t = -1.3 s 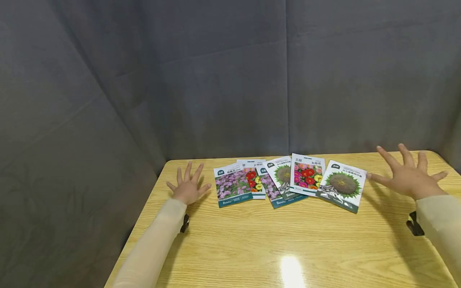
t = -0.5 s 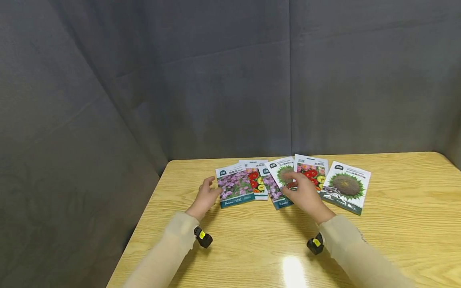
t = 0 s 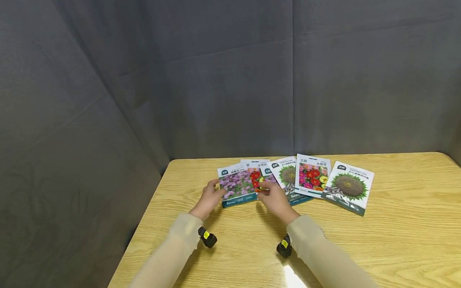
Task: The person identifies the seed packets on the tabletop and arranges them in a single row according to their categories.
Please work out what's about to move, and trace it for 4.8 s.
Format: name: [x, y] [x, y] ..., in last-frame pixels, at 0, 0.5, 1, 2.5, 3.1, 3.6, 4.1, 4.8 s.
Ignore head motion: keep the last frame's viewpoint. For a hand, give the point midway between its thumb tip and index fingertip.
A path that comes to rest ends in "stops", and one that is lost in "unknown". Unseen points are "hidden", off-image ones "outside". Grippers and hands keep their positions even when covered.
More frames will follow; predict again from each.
purple flower seed packet: [237, 185] [237, 184] [231, 190] [205, 223] stops
left hand: [223, 182] [224, 182] [218, 190] [192, 218] [189, 223] [190, 221] [197, 211] [248, 190]
right hand: [259, 187] [254, 189] [248, 193] [222, 224] [221, 226] [222, 224] [232, 217] [296, 190]

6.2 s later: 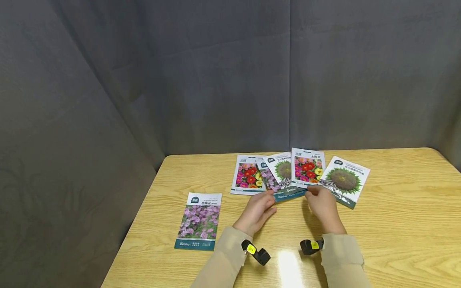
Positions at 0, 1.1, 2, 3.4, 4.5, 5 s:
purple flower seed packet: [280, 179] [264, 181] [261, 187] [240, 216] [235, 222] [235, 223]
left hand: [272, 191] [254, 182] [245, 188] [223, 212] [218, 217] [217, 218]
right hand: [303, 187] [286, 192] [278, 194] [257, 214] [253, 219] [253, 219]

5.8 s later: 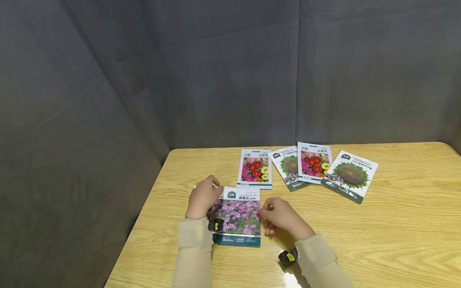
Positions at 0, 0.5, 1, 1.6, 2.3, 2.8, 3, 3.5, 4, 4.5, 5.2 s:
red and yellow flower seed packet: [255, 169] [255, 169] [255, 169] [254, 167] [254, 165] [255, 168] [258, 173] [270, 189] [280, 203] [281, 215] [279, 218]
left hand: [223, 184] [235, 170] [244, 171] [242, 169] [239, 169] [238, 175] [240, 178] [251, 190] [259, 202] [260, 208] [257, 211]
right hand: [260, 210] [274, 186] [274, 179] [268, 174] [271, 178] [272, 177] [275, 181] [285, 198] [294, 204] [296, 214] [294, 215]

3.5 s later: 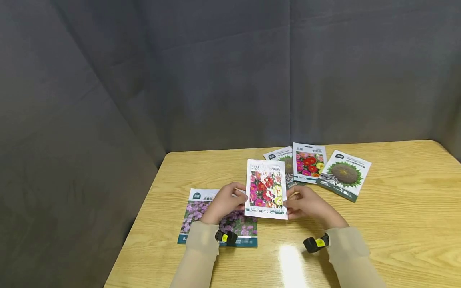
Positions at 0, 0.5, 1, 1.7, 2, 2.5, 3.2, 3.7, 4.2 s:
red and yellow flower seed packet: [266, 189] [276, 203] [277, 214] [275, 218] stops
left hand: [247, 190] [255, 202] [257, 208] [253, 211] [253, 211] [254, 213] [254, 213] [257, 199] [265, 179]
right hand: [281, 197] [290, 204] [292, 214] [290, 214] [290, 215] [290, 215] [290, 215] [293, 207] [301, 184]

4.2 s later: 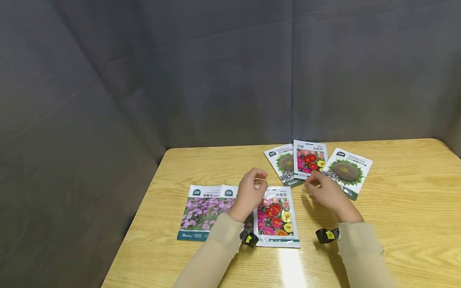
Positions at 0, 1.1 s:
left hand: [265, 177] [296, 172]
right hand: [302, 182] [320, 145]

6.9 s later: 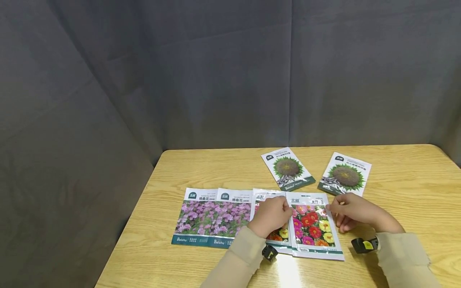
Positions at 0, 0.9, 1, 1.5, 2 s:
left hand: [287, 208] [272, 169] [270, 169] [276, 172] [275, 170]
right hand: [324, 207] [309, 166] [307, 165] [302, 165] [302, 165]

